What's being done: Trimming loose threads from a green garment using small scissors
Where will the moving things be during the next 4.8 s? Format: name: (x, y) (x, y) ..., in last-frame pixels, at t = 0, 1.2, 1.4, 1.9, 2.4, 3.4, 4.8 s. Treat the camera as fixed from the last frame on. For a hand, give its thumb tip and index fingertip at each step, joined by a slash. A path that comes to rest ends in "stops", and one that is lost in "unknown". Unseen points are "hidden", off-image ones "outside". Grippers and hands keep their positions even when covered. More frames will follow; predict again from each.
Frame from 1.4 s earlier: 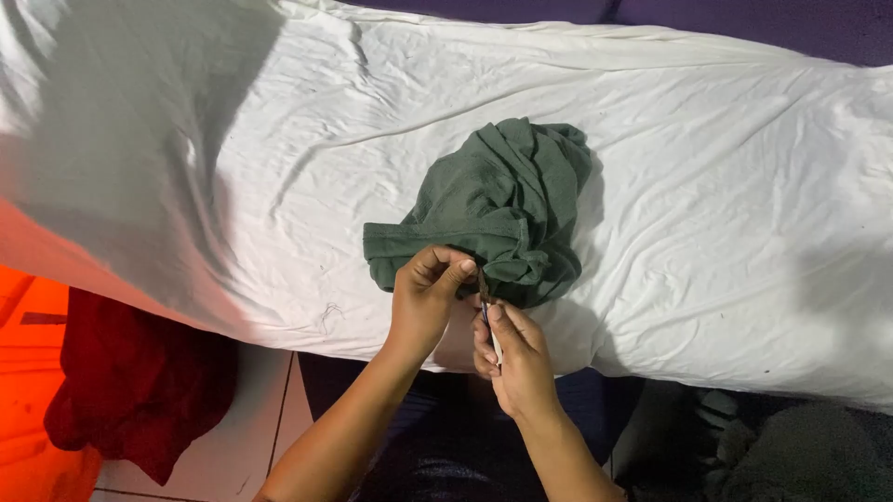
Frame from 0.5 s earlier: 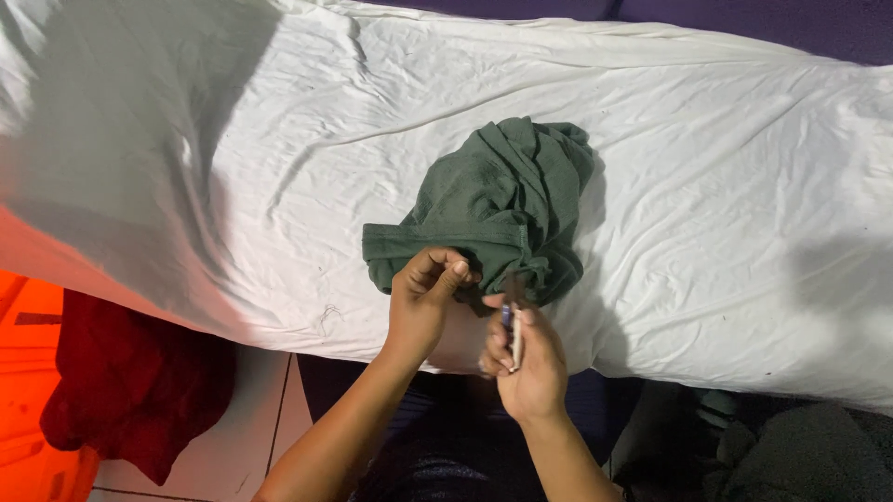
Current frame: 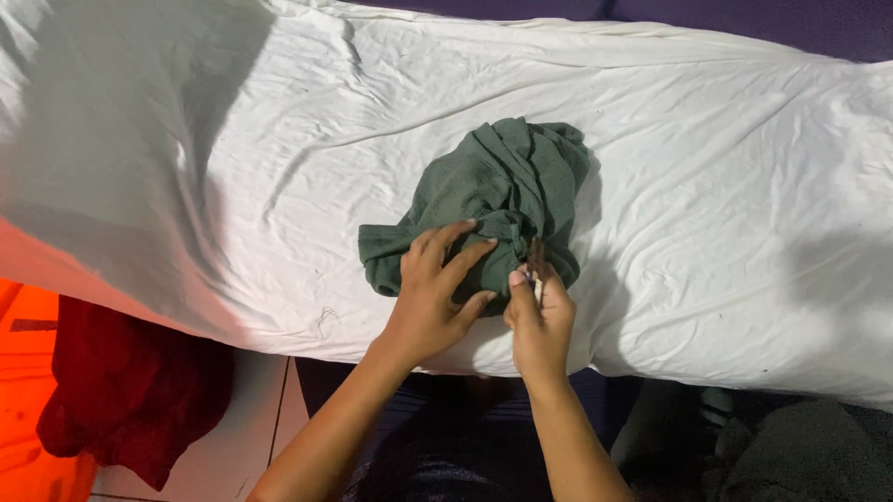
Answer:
small scissors (thread snips): (536, 273) (537, 294) (517, 306) (498, 326) (497, 322) (490, 313) (539, 283)
left hand: (487, 286)/(494, 238) (507, 278)/(498, 266) (506, 271)/(496, 265) (486, 274)/(484, 280) (481, 287)/(481, 303) (476, 297)/(479, 307) (455, 241)/(463, 253)
right hand: (515, 274)/(507, 278) (545, 303)/(519, 279) (531, 313)/(502, 295) (507, 319)/(481, 322) (509, 317)/(473, 323) (499, 313)/(483, 324) (488, 294)/(519, 262)

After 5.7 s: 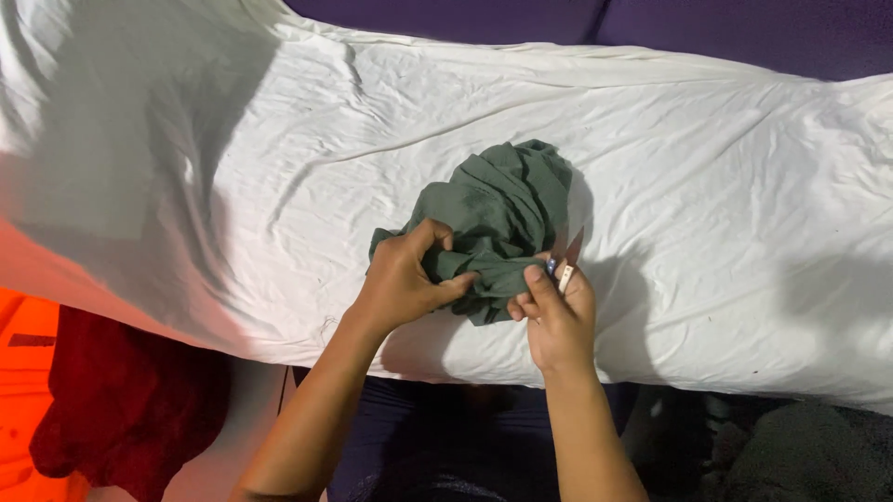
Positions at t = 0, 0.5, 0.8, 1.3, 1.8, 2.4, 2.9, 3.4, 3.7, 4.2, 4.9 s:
green garment: (488, 230) (501, 238) (500, 240) (499, 245) (499, 242) (495, 242) (503, 237) (499, 237) (502, 237) (502, 240) (509, 239)
small scissors (thread snips): (564, 268) (663, 261) (641, 272) (598, 308) (593, 302) (585, 304) (543, 323) (606, 291) (529, 331) (512, 342) (508, 337)
left hand: (475, 284)/(448, 252) (381, 230)/(397, 227) (413, 223)/(428, 210) (499, 304)/(500, 265) (466, 274)/(473, 277) (456, 270)/(470, 284) (504, 299)/(514, 302) (508, 298)/(512, 285) (505, 284)/(507, 275) (497, 280)/(501, 283) (499, 293)/(502, 299)
right hand: (531, 267)/(534, 262) (645, 250)/(639, 246) (620, 268)/(604, 268) (556, 313)/(570, 310) (549, 306)/(556, 289) (548, 302)/(555, 290) (507, 305)/(514, 290) (586, 286)/(574, 295) (544, 326)/(501, 331) (524, 338)/(485, 348) (517, 323)/(491, 341)

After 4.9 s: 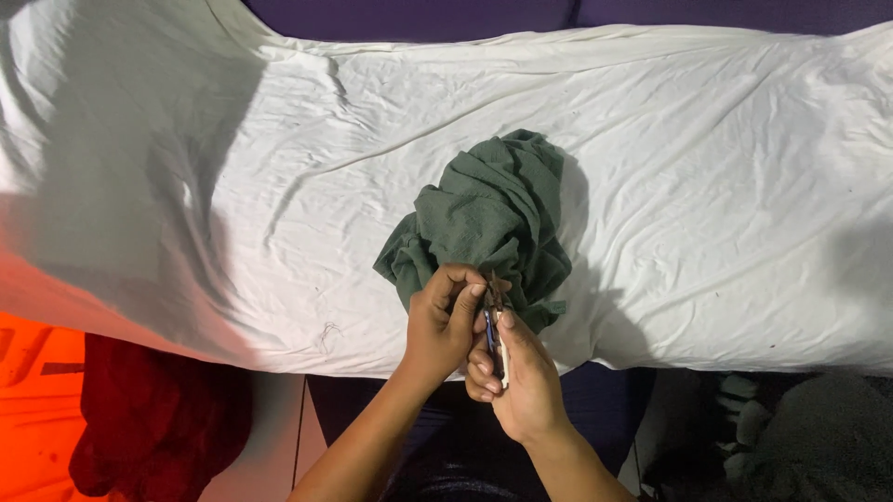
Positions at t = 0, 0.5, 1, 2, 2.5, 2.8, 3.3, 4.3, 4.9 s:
small scissors (thread snips): (495, 326) (494, 315) (495, 314) (507, 321) (489, 327) (486, 324) (484, 321) (517, 311) (520, 300)
left hand: (479, 283)/(483, 287) (477, 284)/(483, 292) (482, 290)/(486, 304) (476, 284)/(480, 286) (469, 280)/(469, 286) (466, 280)/(468, 288) (462, 281)/(466, 288) (501, 297)/(503, 283) (499, 293)/(501, 293)
right hand: (504, 311)/(480, 332) (500, 309)/(480, 325) (501, 305)/(485, 329) (521, 314)/(485, 326) (501, 318)/(470, 339) (493, 311)/(470, 335) (495, 313)/(468, 339) (522, 321)/(500, 334) (505, 312)/(529, 293)

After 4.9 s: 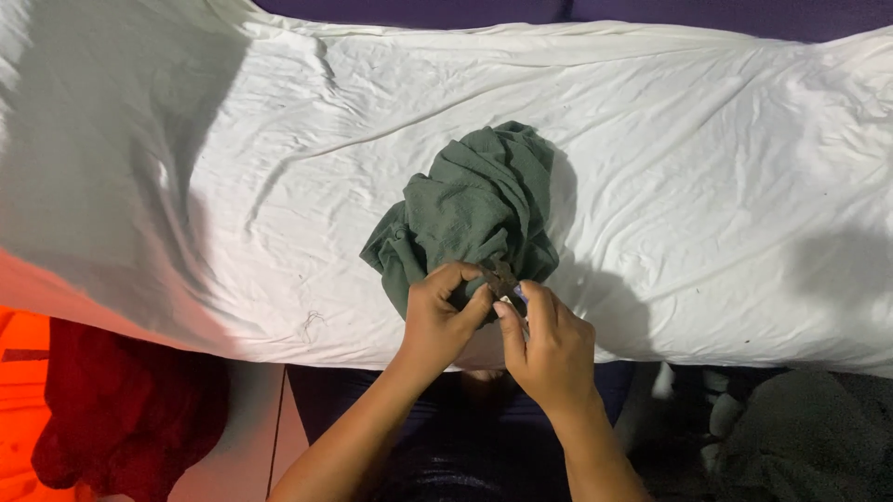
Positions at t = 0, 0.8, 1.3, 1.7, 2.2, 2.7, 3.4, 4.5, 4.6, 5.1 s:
small scissors (thread snips): (509, 291) (527, 289) (508, 288) (511, 294) (508, 290) (510, 290) (521, 288) (527, 289) (535, 286) (493, 317)
left hand: (488, 284)/(490, 284) (492, 282)/(496, 271) (489, 281)/(493, 272) (484, 278)/(495, 269) (486, 282)/(487, 271) (488, 282)/(487, 270) (492, 278)/(493, 267) (488, 270)/(491, 260) (491, 271)/(489, 249) (477, 262)/(478, 258)
right hand: (494, 303)/(518, 285) (514, 298)/(534, 279) (494, 295)/(515, 280) (504, 308)/(522, 287) (492, 299)/(518, 284) (491, 299)/(517, 281) (509, 299)/(530, 284) (526, 308)/(520, 293) (539, 299)/(515, 288) (508, 313)/(471, 332)

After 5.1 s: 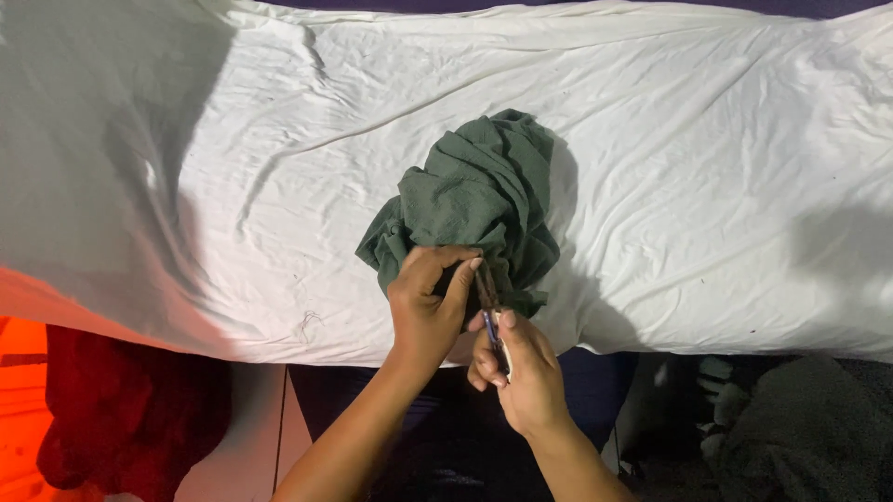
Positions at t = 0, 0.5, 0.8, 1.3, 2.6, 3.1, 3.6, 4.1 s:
small scissors (thread snips): (493, 315) (475, 319) (475, 320) (480, 318) (507, 316) (535, 314) (509, 285) (507, 286)
left hand: (474, 260)/(476, 255) (445, 269)/(446, 267) (450, 272)/(451, 280) (448, 277)/(454, 278) (456, 273)/(465, 284) (479, 275)/(489, 272) (494, 285)/(488, 259) (476, 270)/(484, 261)
right hand: (507, 311)/(471, 331) (489, 306)/(456, 336) (485, 309)/(456, 336) (491, 307)/(462, 323) (524, 307)/(482, 320) (551, 314)/(514, 312) (513, 293)/(497, 288) (511, 298)/(492, 295)

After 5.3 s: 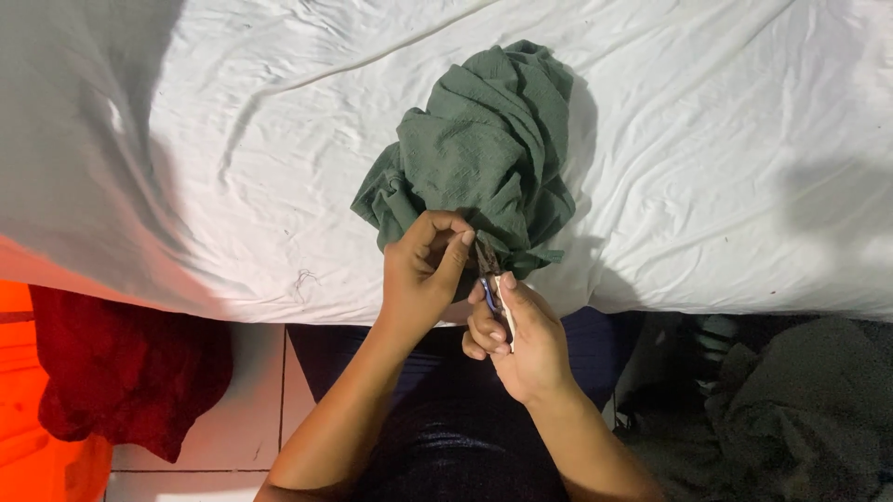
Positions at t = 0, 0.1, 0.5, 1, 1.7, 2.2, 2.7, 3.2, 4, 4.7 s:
green garment: (476, 152) (477, 152) (480, 153) (481, 154) (479, 152) (481, 153) (482, 155) (481, 155) (480, 164) (485, 177)
small scissors (thread snips): (494, 286) (492, 283) (488, 271) (488, 270) (500, 291) (489, 299) (484, 281) (479, 272) (608, 233) (675, 188)
left hand: (466, 234)/(471, 233) (465, 235)/(468, 235) (471, 241)/(477, 245) (466, 239)/(471, 246) (468, 236)/(468, 244) (455, 236)/(459, 243) (458, 242)/(463, 249) (469, 249)/(472, 254) (495, 263)/(492, 233) (398, 203)/(406, 182)
right hand: (507, 276)/(470, 295) (505, 273)/(468, 292) (499, 261)/(473, 282) (500, 256)/(471, 279) (515, 281)/(480, 304) (503, 282)/(469, 314) (495, 268)/(465, 292) (487, 262)/(467, 285) (569, 224)/(582, 223) (647, 179)/(642, 184)

